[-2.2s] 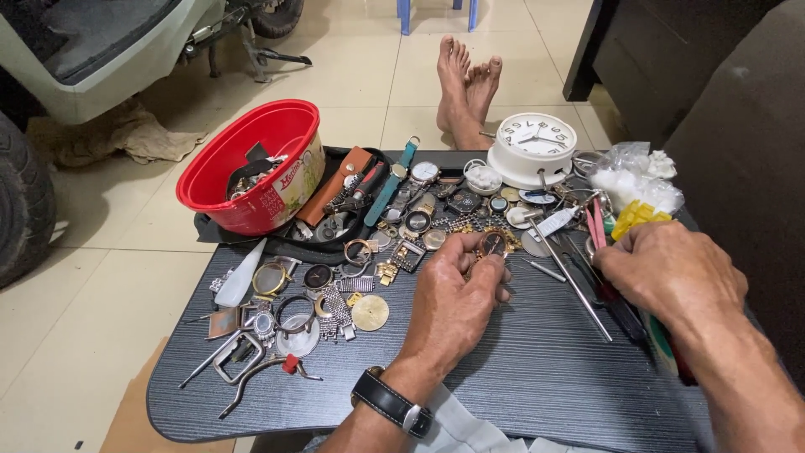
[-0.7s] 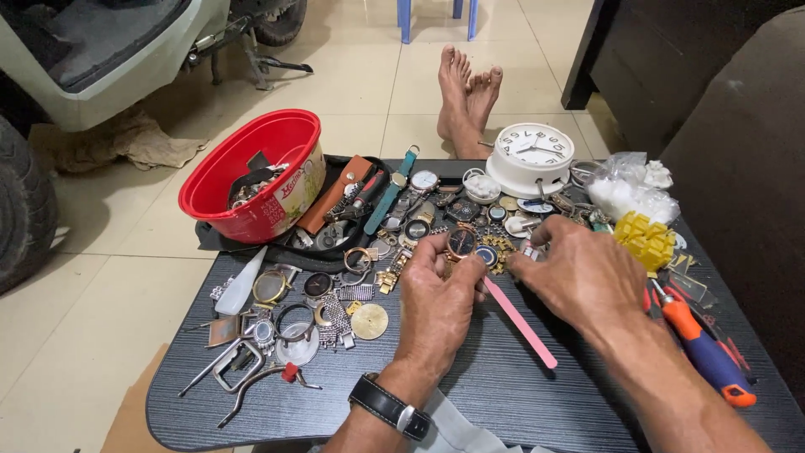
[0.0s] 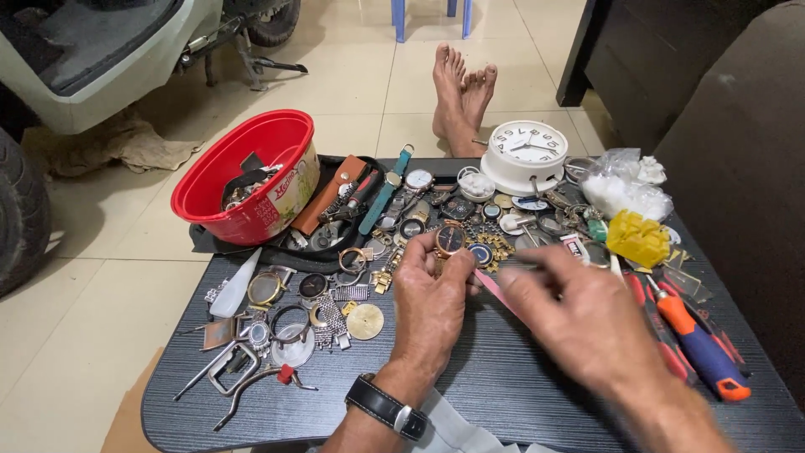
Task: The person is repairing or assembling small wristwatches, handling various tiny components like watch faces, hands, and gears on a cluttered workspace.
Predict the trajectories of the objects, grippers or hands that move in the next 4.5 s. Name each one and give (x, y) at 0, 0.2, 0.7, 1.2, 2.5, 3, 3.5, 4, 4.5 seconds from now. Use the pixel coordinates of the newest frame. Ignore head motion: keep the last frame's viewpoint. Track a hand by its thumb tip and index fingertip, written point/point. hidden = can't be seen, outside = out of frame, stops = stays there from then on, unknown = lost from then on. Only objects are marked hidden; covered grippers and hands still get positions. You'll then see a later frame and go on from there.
pink tweezers: (496, 289) (483, 276) (526, 201) (527, 187) (500, 260) (498, 271) (510, 278) stops
small white cotton wad: hidden hidden hidden (496, 175) (468, 235) (446, 233) (457, 228) (460, 238) (466, 238)
left hand: (467, 259)/(457, 239) (461, 256)/(456, 240) (441, 248)/(448, 240) (449, 248)/(453, 238) (448, 238)/(463, 245) (442, 238)/(457, 248) (450, 231)/(462, 244) (464, 240)/(472, 252) (462, 240)/(477, 253)
right hand: (509, 283)/(519, 261) (489, 293)/(486, 286) (522, 209)/(527, 205) (529, 200)/(532, 199) (503, 278)/(500, 269) (491, 283)/(489, 260) (502, 288)/(508, 264) (499, 292)/(498, 269) (503, 291)/(503, 269)

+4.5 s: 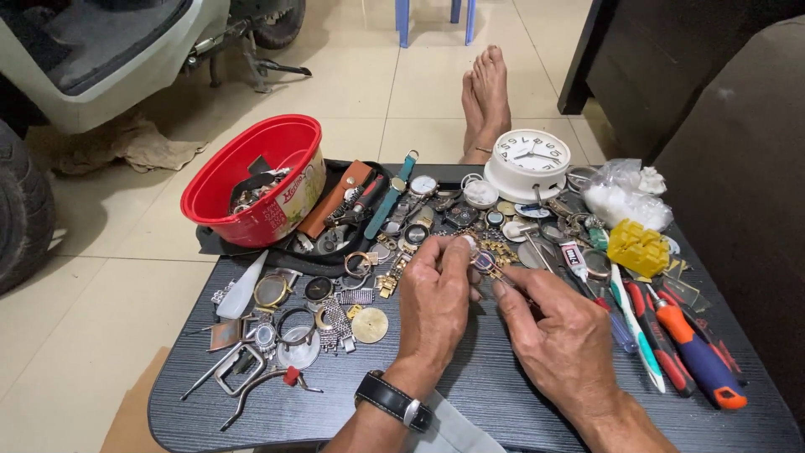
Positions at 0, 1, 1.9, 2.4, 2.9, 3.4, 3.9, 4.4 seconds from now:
small white cotton wad: (468, 243) (472, 245) (473, 246) (474, 246) (470, 248) (484, 240) (477, 242) (471, 244)
left hand: (464, 244)/(478, 257) (469, 257)/(484, 248) (470, 249)/(479, 248) (463, 258)/(482, 247) (457, 253)/(477, 242) (467, 256)/(485, 245) (474, 263)/(487, 257) (479, 266)/(487, 255)
right hand: (502, 295)/(503, 274) (505, 294)/(503, 281) (500, 298)/(503, 275) (509, 293)/(507, 283) (507, 295)/(503, 285) (516, 286)/(515, 281) (511, 287)/(510, 278) (510, 293)/(507, 282)

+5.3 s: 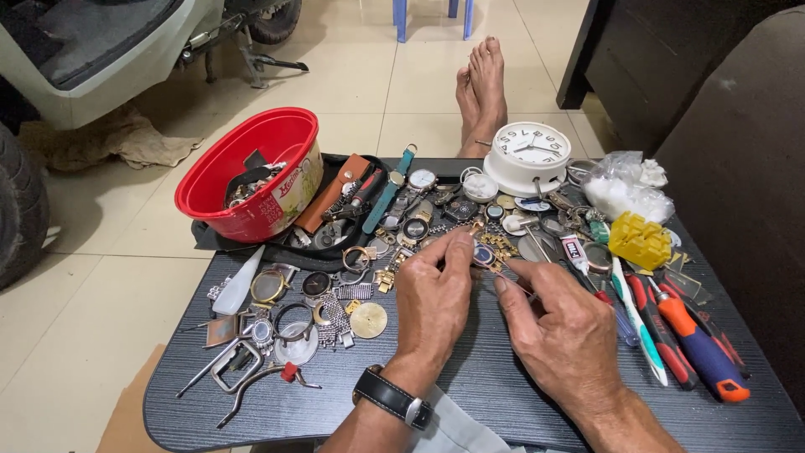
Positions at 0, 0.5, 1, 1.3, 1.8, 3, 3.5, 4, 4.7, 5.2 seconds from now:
pink tweezers: (508, 279) (517, 266) (521, 258) (523, 257) (507, 271) (512, 276) (508, 265) (514, 259) (521, 278) (515, 275)
left hand: (469, 242)/(465, 232) (462, 244)/(472, 234) (475, 253)/(479, 234) (473, 254)/(478, 235) (466, 254)/(478, 237) (464, 241)/(470, 233) (463, 248)/(478, 232) (481, 248)/(492, 249) (467, 242)/(478, 239) (469, 245)/(479, 239)
right hand: (504, 291)/(509, 271) (519, 281)/(520, 270) (522, 277)/(525, 264) (527, 276)/(530, 266) (509, 288)/(509, 277) (506, 292)/(506, 275) (513, 285)/(511, 278) (519, 280)/(520, 271) (512, 291)/(516, 274) (511, 291)/(510, 280)

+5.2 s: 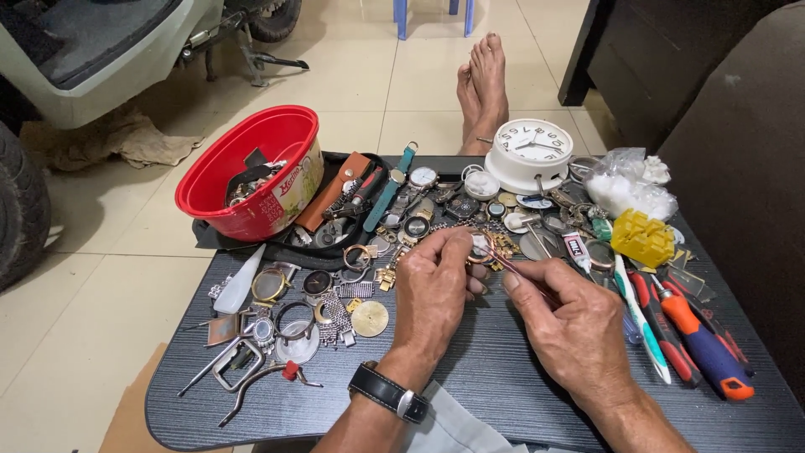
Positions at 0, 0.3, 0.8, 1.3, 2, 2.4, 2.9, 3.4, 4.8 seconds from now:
rose-gold round watch case: (479, 248) (481, 244) (465, 234) (465, 234) (477, 238) (467, 236) (478, 243) (473, 239) (482, 242)
left hand: (469, 241)/(479, 235) (483, 257)/(485, 237) (460, 242)/(466, 229) (454, 237)/(460, 222) (462, 238)/(475, 227) (457, 233)/(465, 220) (471, 240)/(480, 226) (455, 237)/(474, 222) (477, 262)/(483, 222)

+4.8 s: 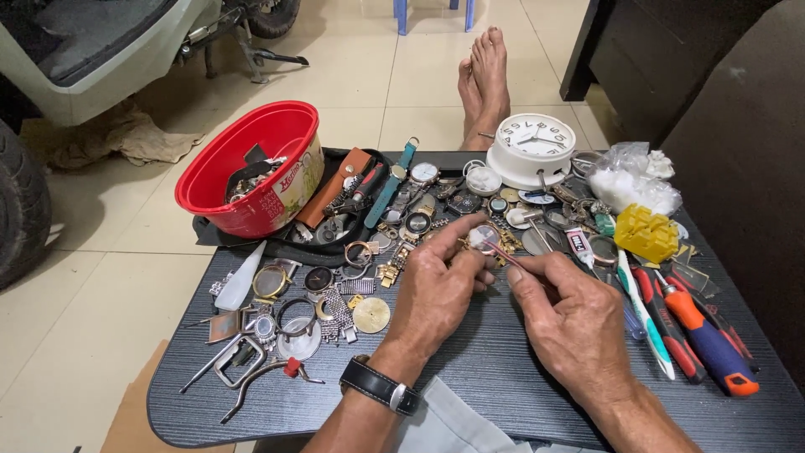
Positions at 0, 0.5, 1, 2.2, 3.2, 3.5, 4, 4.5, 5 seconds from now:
rose-gold round watch case: (483, 238) (474, 230) (467, 231) (481, 234) (486, 238) (483, 236) (473, 230) (482, 235) (485, 232)
pink tweezers: (513, 262) (520, 258) (509, 263) (517, 263) (519, 254) (519, 252) (512, 262) (518, 251) (542, 249)
small white cotton wad: (479, 238) (486, 234) (475, 242) (481, 237) (489, 228) (488, 229) (479, 237) (487, 227) (510, 214)
left hand: (478, 258)/(484, 218) (472, 247)/(467, 213) (461, 239)/(463, 214) (475, 249)/(479, 216) (482, 253)/(483, 217) (480, 251)/(482, 217) (468, 247)/(465, 211) (477, 250)/(479, 215) (479, 244)/(483, 212)
right hand: (515, 281)/(512, 273) (523, 276)/(525, 272) (513, 285)/(509, 278) (518, 281)/(516, 273) (521, 273)/(522, 266) (522, 273)/(524, 267) (515, 282)/(515, 277) (521, 272)/(523, 267) (537, 261)/(540, 259)

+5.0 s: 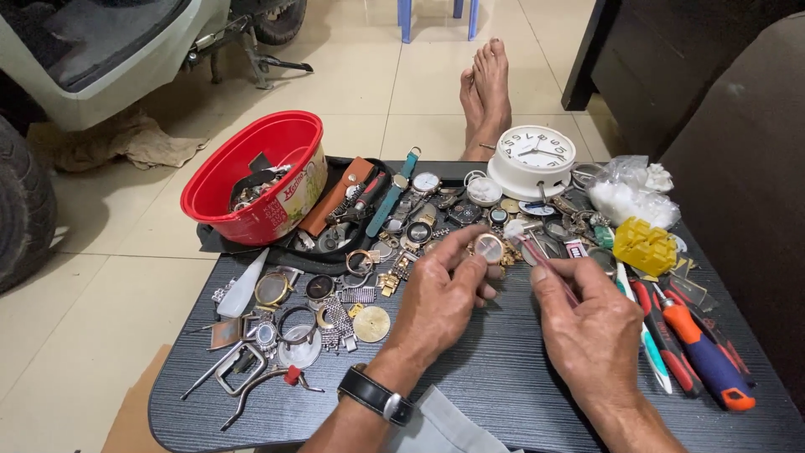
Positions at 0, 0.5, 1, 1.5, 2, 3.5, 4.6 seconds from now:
rose-gold round watch case: (489, 248) (456, 157) hidden hidden hidden hidden hidden
pink tweezers: (546, 267) (541, 270) (541, 271) (517, 200) (508, 204) (527, 226) (527, 226)
small white cotton wad: (514, 230) (502, 237) (501, 236) (489, 191) (484, 191) hidden hidden
left hand: (484, 260)/(487, 228) (442, 163)/(445, 153) (446, 175)/(439, 172) (419, 230)/(421, 226) (413, 238)/(402, 229) (428, 271)/(421, 266) (417, 268)/(401, 262)
right hand: (540, 278)/(544, 276) (533, 282)/(536, 277) (534, 282)/(536, 276) (523, 214)/(528, 211) (521, 217)/(529, 204) (531, 285)/(536, 293) (504, 302)/(493, 276)

